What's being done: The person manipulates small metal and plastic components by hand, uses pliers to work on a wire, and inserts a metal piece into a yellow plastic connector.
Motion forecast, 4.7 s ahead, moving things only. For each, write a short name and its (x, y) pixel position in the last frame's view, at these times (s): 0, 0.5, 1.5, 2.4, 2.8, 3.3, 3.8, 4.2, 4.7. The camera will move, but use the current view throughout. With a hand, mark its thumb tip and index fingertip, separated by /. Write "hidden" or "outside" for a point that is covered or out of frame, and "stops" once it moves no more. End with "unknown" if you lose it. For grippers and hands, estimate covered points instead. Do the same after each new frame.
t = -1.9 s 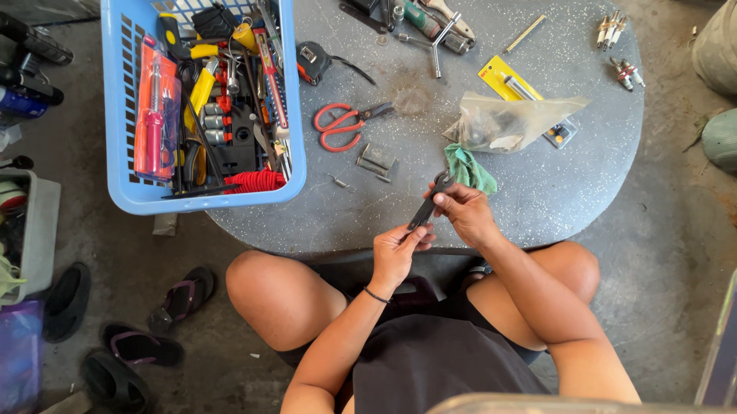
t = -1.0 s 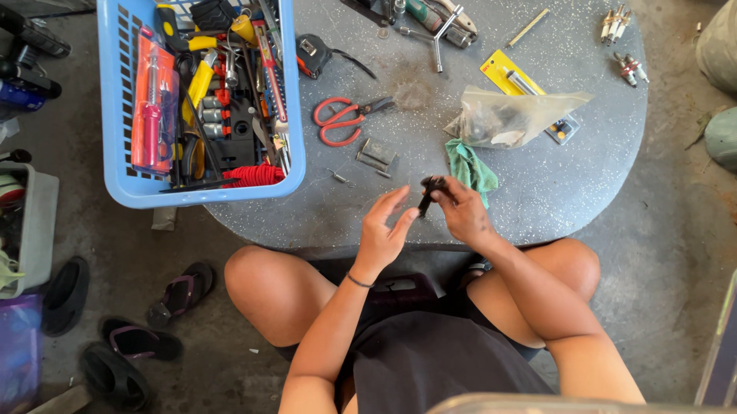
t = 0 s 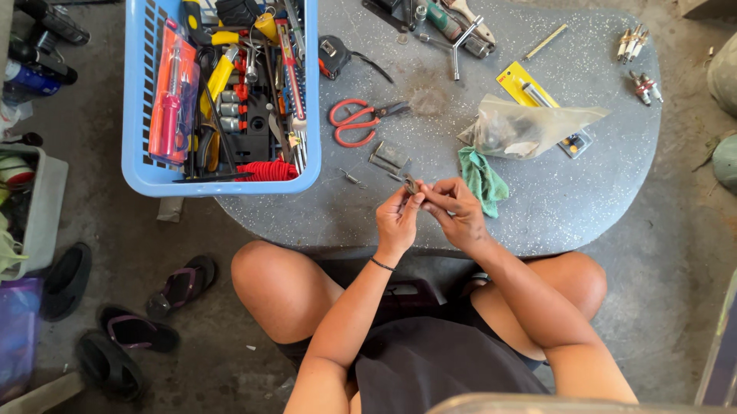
flat open-end wrench: (412, 190) (412, 189) (429, 242) (392, 211) (240, 88) (263, 104) hidden hidden hidden
left hand: (419, 197)/(422, 184) (415, 196)/(421, 182) (422, 227)/(439, 235) (381, 224)/(385, 224) (231, 108)/(233, 111) (258, 114)/(259, 120) (262, 111)/(254, 114) (261, 119)/(259, 119) (257, 116)/(252, 114)
right hand: (424, 208)/(424, 190) (433, 212)/(430, 202) (440, 215)/(433, 195) (447, 197)/(443, 187) (447, 192)/(441, 187) (445, 189)/(437, 182) stops

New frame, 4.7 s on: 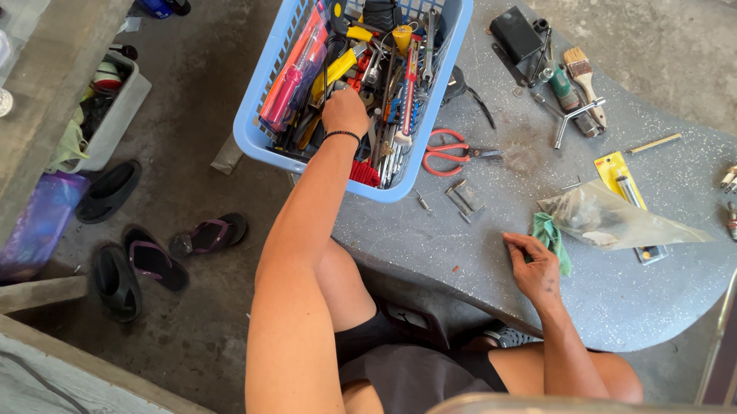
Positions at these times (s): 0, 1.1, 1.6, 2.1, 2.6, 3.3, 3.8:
red-handled scissors: (457, 153) (457, 153) (457, 153) (463, 151) (499, 249) (529, 276) (535, 274)
green cloth: (549, 238) (549, 238) (549, 238) (549, 248) (553, 249) (550, 269) (577, 258)
left hand: (356, 109)/(352, 105) (362, 124)/(356, 115) (481, 160)/(484, 151) (464, 161)/(463, 147) (503, 253)/(515, 250) (533, 287)/(541, 261) (532, 299)/(541, 271)
right hand: (511, 244)/(506, 236) (509, 244)/(504, 235) (541, 241)/(537, 230) (556, 266)/(571, 260) (597, 263)/(594, 258) (570, 255)/(556, 250) (615, 246)/(604, 243)

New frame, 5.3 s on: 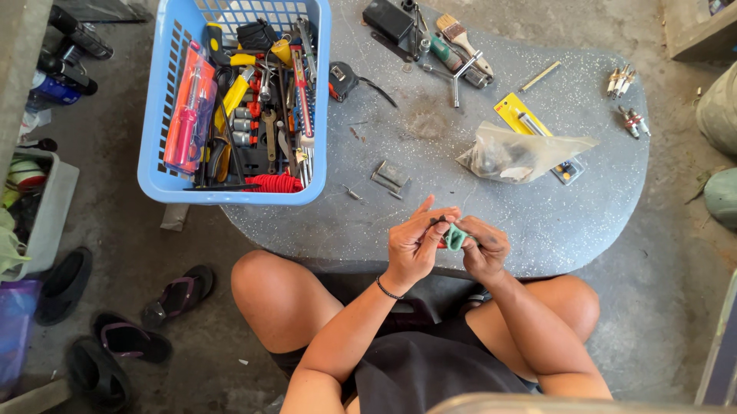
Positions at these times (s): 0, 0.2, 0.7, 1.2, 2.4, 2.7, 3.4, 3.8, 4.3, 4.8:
red-handled scissors: (443, 233) (449, 229) (430, 197) stops
green cloth: (456, 237) (480, 216) (519, 182) (520, 177) (470, 194) stops
small Y-shaped socket wrench: (455, 77) (455, 77) (455, 77) (457, 70) (493, 204) (491, 201) stops
large Y-shaped socket wrench: hidden hidden hidden hidden hidden hidden (278, 74) (256, 71) (248, 86) (223, 81)
medium Y-shaped socket wrench: hidden hidden hidden hidden hidden hidden hidden hidden (265, 70) (280, 117)
left hand: (444, 221)/(451, 217) (444, 217)/(449, 213) (443, 162)/(429, 166) (457, 83)/(451, 86) (270, 73)/(260, 71) (267, 81)/(269, 84) (256, 72)/(260, 80) (224, 63)/(226, 72) (225, 73)/(215, 60) (164, 99)/(166, 108)
right hand: (462, 241)/(457, 225) (497, 214)/(483, 216) (545, 182)/(527, 177) (545, 173)/(527, 172) (483, 193)/(472, 188) stops

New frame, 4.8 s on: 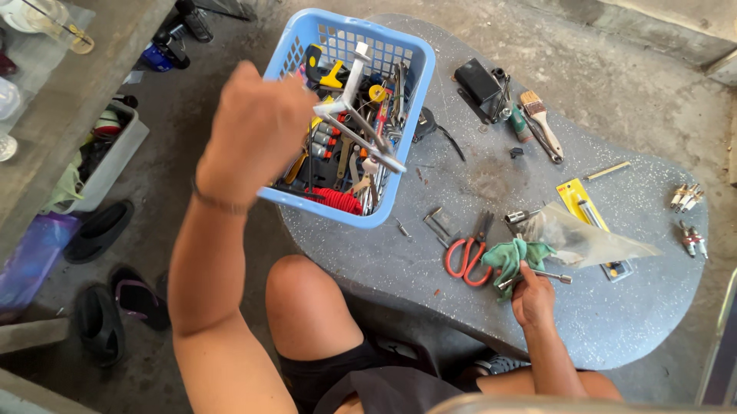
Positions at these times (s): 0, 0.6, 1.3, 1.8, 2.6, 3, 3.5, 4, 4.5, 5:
green cloth: (515, 259) (504, 279) (510, 271) (511, 271) (507, 276) (498, 276) stops
large Y-shaped socket wrench: (342, 106) (448, 234) (434, 254) (437, 263) (433, 269) stops
medium Y-shaped socket wrench: (375, 147) (473, 267) (458, 289) (441, 258) (437, 262) (426, 257) stops
black strap bundle: (356, 75) (356, 75) (356, 75) (356, 75) (356, 75) (356, 67) (358, 50) (361, 20) (484, 312) (514, 242)
left hand: (302, 114)/(301, 121) (446, 266)/(453, 252) (442, 292)/(452, 275) (437, 271)/(434, 263) (431, 277)/(430, 266) (358, 116)/(365, 109) (362, 77)/(361, 77) (338, 30)/(339, 20) (467, 319)/(474, 293) (390, 127)/(395, 121)
right hand: (525, 263)/(516, 257) (511, 271)/(514, 267) (518, 265)/(531, 270) (518, 266)/(530, 271) (520, 267)/(529, 270) (531, 260)/(533, 273) (550, 262)/(538, 265) (543, 261)/(535, 267) (474, 316)/(478, 293) (509, 242)/(507, 232)

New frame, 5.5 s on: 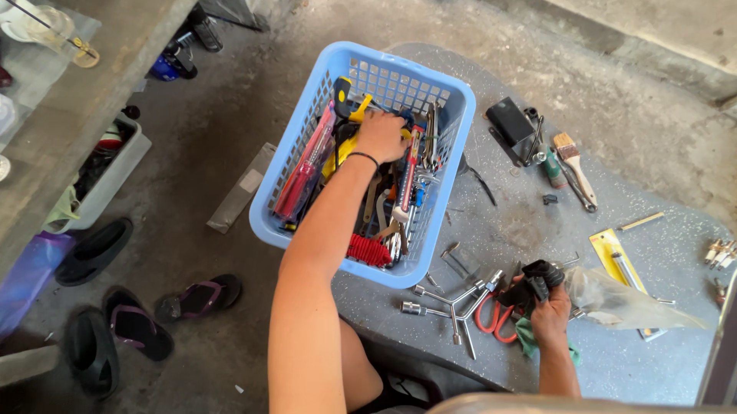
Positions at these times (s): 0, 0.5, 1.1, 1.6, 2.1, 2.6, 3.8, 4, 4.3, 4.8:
black strap bundle: (532, 285) (528, 283) (523, 295) (515, 283) (511, 293) (448, 254) stops
yellow plumb bob: (405, 135) (385, 129) (361, 213) stops
rusty T-handle wrench: (392, 158) (392, 158) (392, 158) (391, 146) (362, 94) (335, 88) (288, 60) (286, 58) (288, 59) (304, 62)
coping saw with yellow and black handle: (357, 109) (357, 109) (357, 109) (357, 109) (357, 109) (357, 109) (398, 26) (383, 48) (375, 71) (372, 81)
left hand: (406, 146)/(402, 126) (377, 144)/(374, 132) (370, 167)/(360, 159) (402, 159)/(385, 155) (361, 100)/(360, 110) (338, 88)/(338, 90) (298, 67)/(300, 62) (296, 67)/(298, 62) (300, 68)/(302, 64) (316, 74)/(318, 73)
right hand: (536, 279)/(533, 271) (529, 279)/(527, 271) (533, 279)/(531, 271) (528, 276)/(528, 268) (525, 281)/(525, 271) (541, 288)/(551, 254) (424, 61)/(419, 55) (415, 69)/(408, 64) (416, 89)/(404, 87) (408, 95)/(410, 93)

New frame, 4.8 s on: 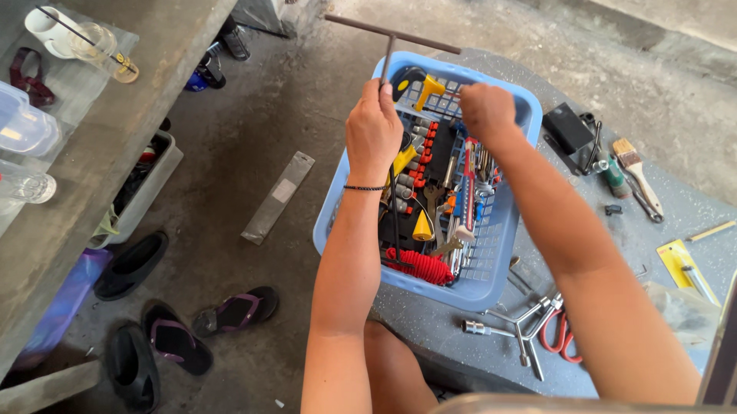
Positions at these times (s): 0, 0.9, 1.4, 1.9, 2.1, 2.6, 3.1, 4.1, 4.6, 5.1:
flat open-end wrench: (434, 201) (434, 201) (434, 201) (434, 201) (434, 201) hidden hidden hidden (487, 152) (439, 96)
rusty T-handle wrench: (385, 78) (429, 147) (427, 161) (424, 176) stops
left hand: (389, 88)/(387, 87) (442, 147)/(429, 149) (435, 159)/(423, 150) (426, 146)/(412, 134) (416, 124)/(404, 117) (423, 175)/(414, 161) (423, 163)/(415, 142) (426, 165)/(418, 142) (493, 175)/(493, 160) (442, 110)/(446, 111)
right hand: (465, 102)/(466, 100) (445, 209)/(439, 189) (432, 228)/(424, 211) (451, 190)/(440, 183) (472, 173)/(456, 164) (435, 205)/(435, 181) (423, 210)/(429, 178) (427, 199)/(433, 175) (487, 145)/(509, 126) (574, 212)/(577, 206)

